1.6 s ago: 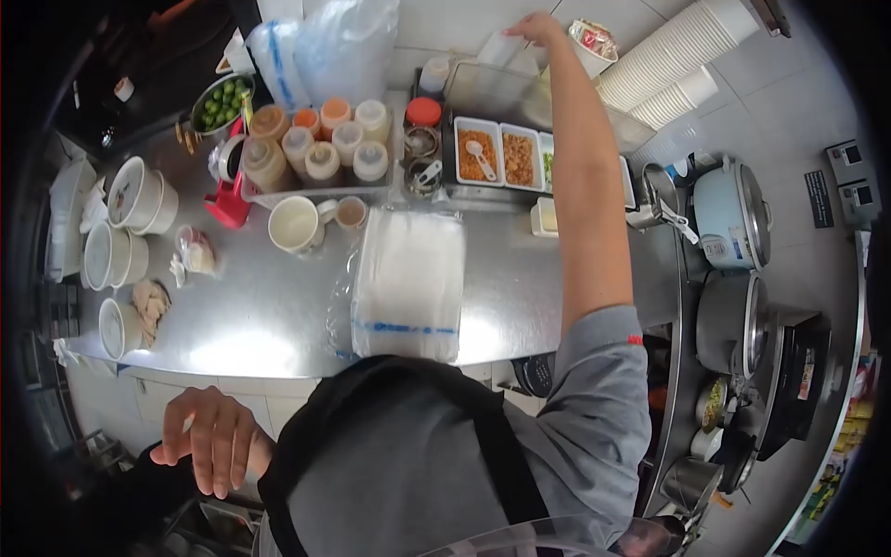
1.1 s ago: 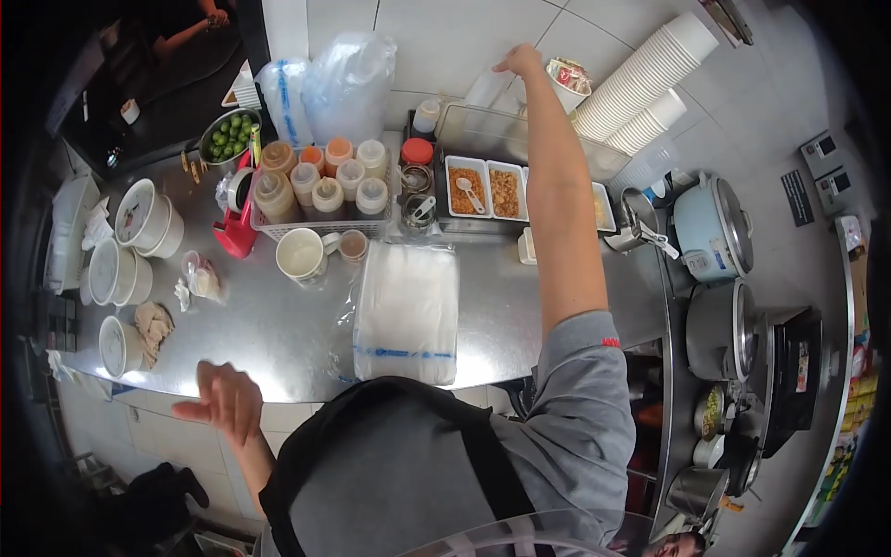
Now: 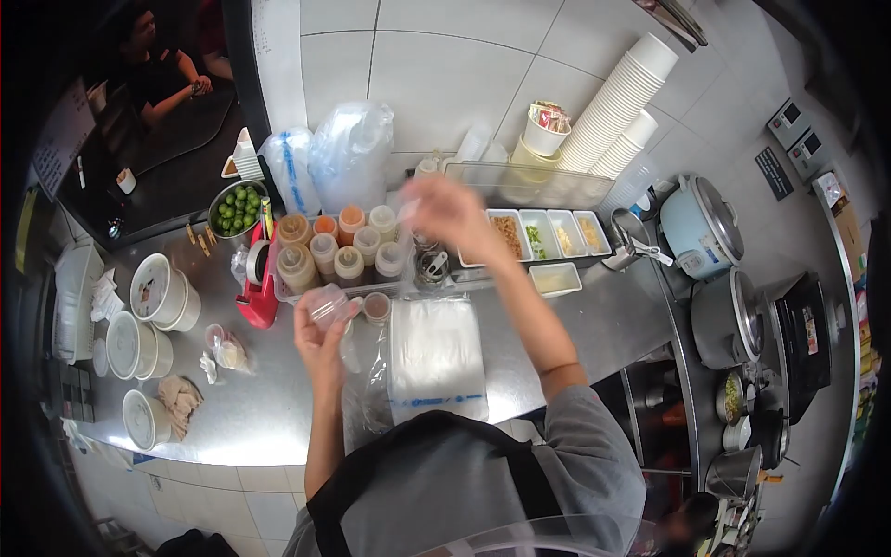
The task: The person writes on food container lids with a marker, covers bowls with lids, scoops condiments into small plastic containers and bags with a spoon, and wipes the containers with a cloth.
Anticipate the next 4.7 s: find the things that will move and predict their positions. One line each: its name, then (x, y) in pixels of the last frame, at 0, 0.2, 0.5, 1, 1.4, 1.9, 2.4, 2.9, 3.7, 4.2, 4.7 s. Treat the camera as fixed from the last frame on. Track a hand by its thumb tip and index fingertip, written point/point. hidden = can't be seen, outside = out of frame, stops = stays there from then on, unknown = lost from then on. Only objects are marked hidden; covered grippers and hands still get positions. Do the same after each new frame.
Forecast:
small clear plastic sauce cup with lid: (327, 306) (302, 344) (296, 365) (419, 358) (441, 337) (400, 275) (411, 260) (431, 255) (425, 252) stops
measuring spoon with white handle: (433, 260) (433, 260) (433, 260) (437, 267) (439, 267) (441, 267) (453, 263) (470, 225) (472, 231) (439, 268) (448, 264)
left hand: (345, 323)/(321, 292) (313, 354)/(292, 324) (308, 375)/(286, 343) (431, 375)/(426, 344) (452, 357)/(441, 335) (410, 296)/(402, 258) (409, 279)/(409, 233) (429, 267)/(405, 191) (424, 266)/(390, 195) (417, 274)/(392, 202) (415, 267)/(389, 194)
right hand: (419, 210)/(419, 183) (478, 128)/(489, 112) (475, 134)/(485, 121) (440, 259)/(444, 254) (438, 265)/(434, 258) (448, 254)/(445, 252) (469, 252)/(467, 250) (489, 215)/(486, 214) (497, 226)/(494, 223) (443, 260)/(441, 257) (463, 255)/(461, 253)

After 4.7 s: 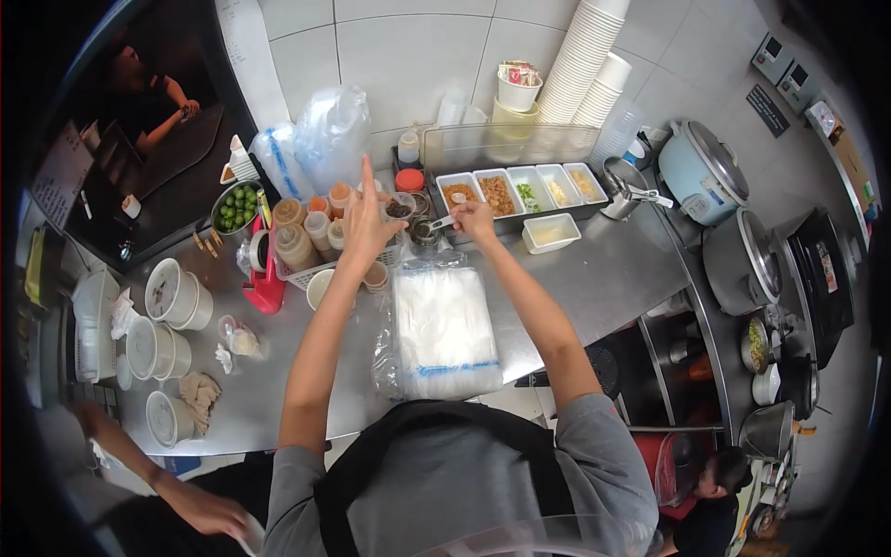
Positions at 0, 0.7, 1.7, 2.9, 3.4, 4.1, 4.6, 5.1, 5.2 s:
small clear plastic sauce cup with lid: (400, 209) (413, 194) (400, 203) (222, 378) (210, 393) (265, 365) stops
measuring spoon with white handle: (437, 224) (433, 177) (438, 171) (423, 226) stops
small clear plastic bag: hidden hidden hidden hidden hidden hidden hidden (117, 181) (114, 265)
left hand: (399, 225)/(362, 157) (412, 215)/(372, 149) (401, 219)/(351, 157) (197, 368)/(221, 374) (211, 383)/(219, 388) (266, 366)/(260, 352) (183, 374)/(195, 366) (114, 223)/(157, 210) (129, 231)/(156, 211)
right hand: (453, 215)/(451, 213) (454, 167)/(450, 165) (466, 172)/(462, 172) (232, 373)/(233, 378) (212, 396)/(217, 392) (226, 169)/(223, 157) (275, 108)/(280, 110) (119, 214)/(104, 210) (125, 329)/(109, 317)

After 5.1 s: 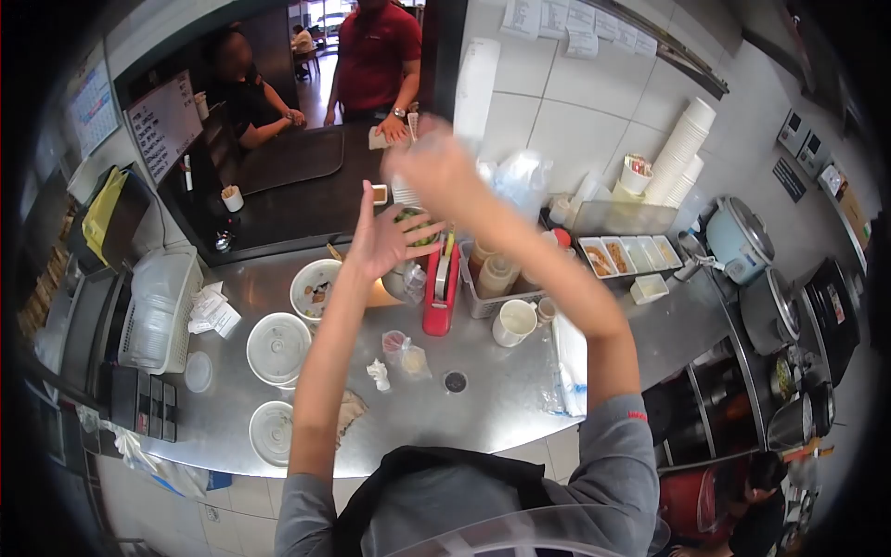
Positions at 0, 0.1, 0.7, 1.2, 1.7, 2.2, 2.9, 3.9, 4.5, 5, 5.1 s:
small clear plastic sauce cup with lid: (455, 382) (455, 382) hidden hidden (455, 379) (432, 408) (416, 408) hidden (430, 407) (434, 415) (435, 416)
small clear plastic bag: (443, 150) (420, 234) (399, 410) (412, 439) (419, 428) (428, 411) (434, 392) (448, 399) (435, 386) (475, 387) (448, 418)
left hand: (374, 190)/(425, 201) (400, 207)/(423, 201) (388, 390)/(392, 394) (353, 460)/(369, 474) (402, 433)/(403, 417) (423, 426)/(427, 397) (426, 422)/(415, 399) (436, 423)/(418, 389) (447, 414)/(433, 387) (451, 412)/(448, 401) (450, 410)/(448, 402)
right hand: (416, 183)/(402, 169) (398, 310)/(374, 291) (423, 367)/(409, 379) (465, 426)/(458, 441) (462, 376)/(466, 372) (435, 409)/(437, 399) (450, 373)/(449, 367) (444, 414)/(440, 389) (424, 388)/(418, 388) (433, 428)/(428, 423) (446, 428)/(442, 425)

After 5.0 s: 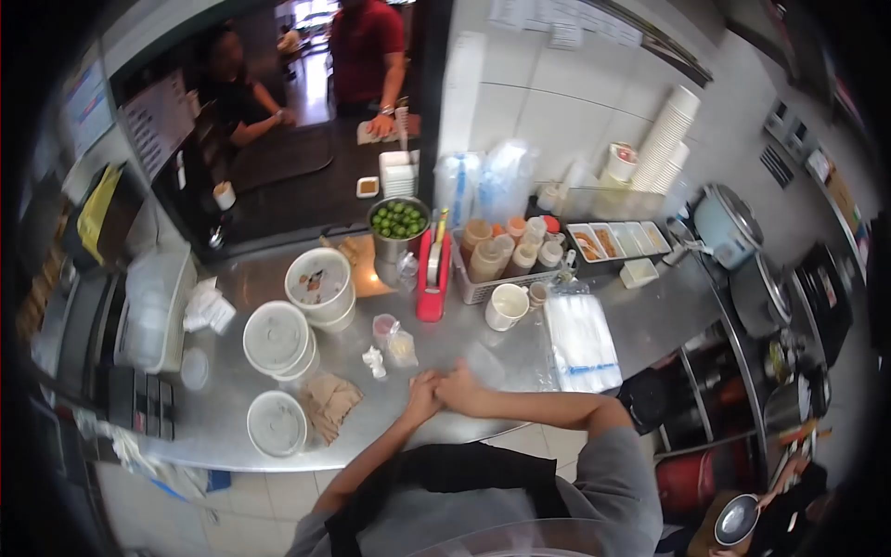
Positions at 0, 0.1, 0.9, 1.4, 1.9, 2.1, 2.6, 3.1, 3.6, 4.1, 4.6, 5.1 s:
small clear plastic sauce cup with lid: (433, 394) (433, 395) (440, 410) (414, 351) (359, 352) (336, 353) (158, 359) (154, 379) (194, 304) (238, 214) hidden hidden
small clear plastic bag: (471, 370) (445, 401) (425, 373) (415, 340) (368, 317) (321, 320) (152, 342) (153, 375) (194, 300) (238, 213) hidden hidden
beige wiping cloth: (330, 404) (330, 404) (330, 404) (330, 404) (330, 404) (330, 404) (330, 404) (330, 404) (330, 404) (330, 404) (307, 395) (295, 401)
left hand: (447, 396)/(444, 385) (447, 395)/(444, 387) (415, 338)/(420, 325) (417, 349)/(414, 331) (355, 335)/(355, 327) (304, 335)/(305, 329) (156, 349)/(162, 337) (156, 363)/(157, 351) (155, 330)/(163, 318) (130, 372)/(134, 368) unknown
right hand: (430, 412)/(425, 408) (443, 411)/(439, 408) (433, 396)/(431, 410) (427, 314)/(428, 336) (362, 358)/(353, 344) (314, 355)/(309, 342) (158, 355)/(144, 347) (146, 363)/(135, 358) (196, 282)/(195, 281) (233, 215)/(238, 207) (286, 407)/(294, 413) (304, 394)/(306, 401)

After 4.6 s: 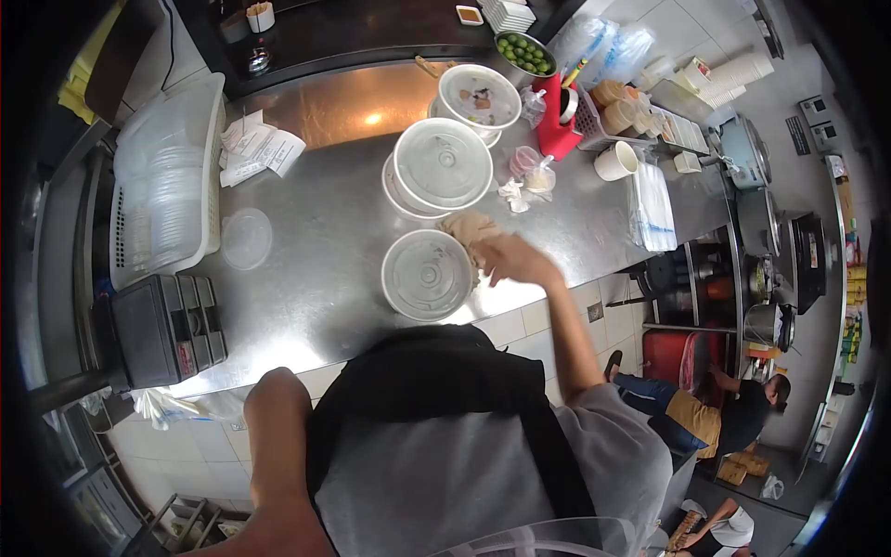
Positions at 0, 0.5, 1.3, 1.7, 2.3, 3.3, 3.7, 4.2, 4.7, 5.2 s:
strip of clear tape: hidden hidden (599, 137) (615, 240) (549, 173) hidden hidden (588, 246) (440, 298) hidden
right hand: (474, 255)/(472, 261) (476, 236)/(469, 245) (601, 142)/(614, 136) (615, 241)/(625, 236) (557, 175)/(549, 176) (581, 132)/(583, 130) (607, 178)/(602, 177) (597, 245)/(590, 244) (466, 308)/(461, 317) (439, 280)/(439, 284)

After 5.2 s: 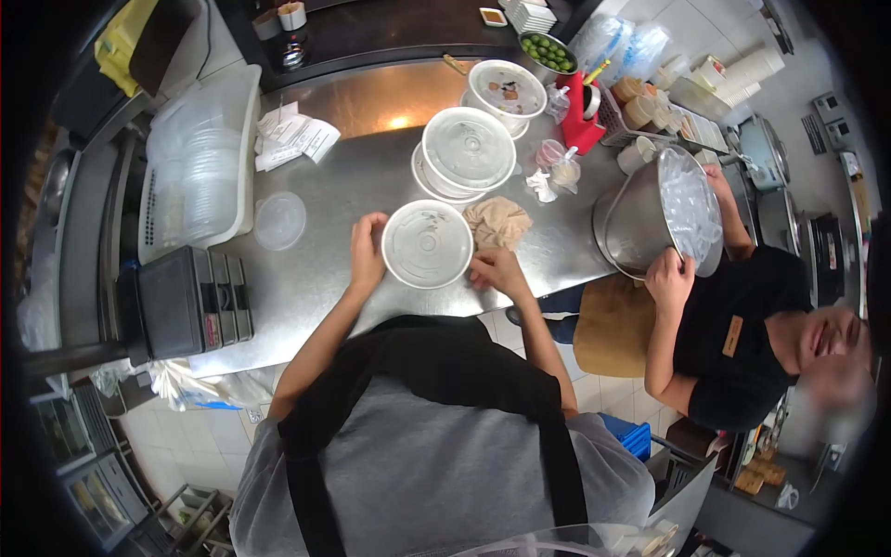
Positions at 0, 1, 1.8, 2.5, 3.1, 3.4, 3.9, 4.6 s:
beige wiping cloth: (497, 224) (497, 224) hidden hidden hidden hidden (500, 244) (517, 241)
left hand: (386, 233)/(381, 219) (487, 309)/(537, 274) (498, 313)/(547, 287) (494, 313)/(542, 297) (503, 310)/(556, 277) (528, 298)/(557, 230) (308, 254)/(298, 233) (358, 239)/(359, 230)
right hand: (470, 261)/(470, 265) (537, 237)/(535, 234) (523, 249)/(522, 242) (520, 240)/(515, 230) (517, 252)/(511, 238) (521, 251)/(520, 238) (495, 246)/(500, 228) (479, 244)/(474, 239)

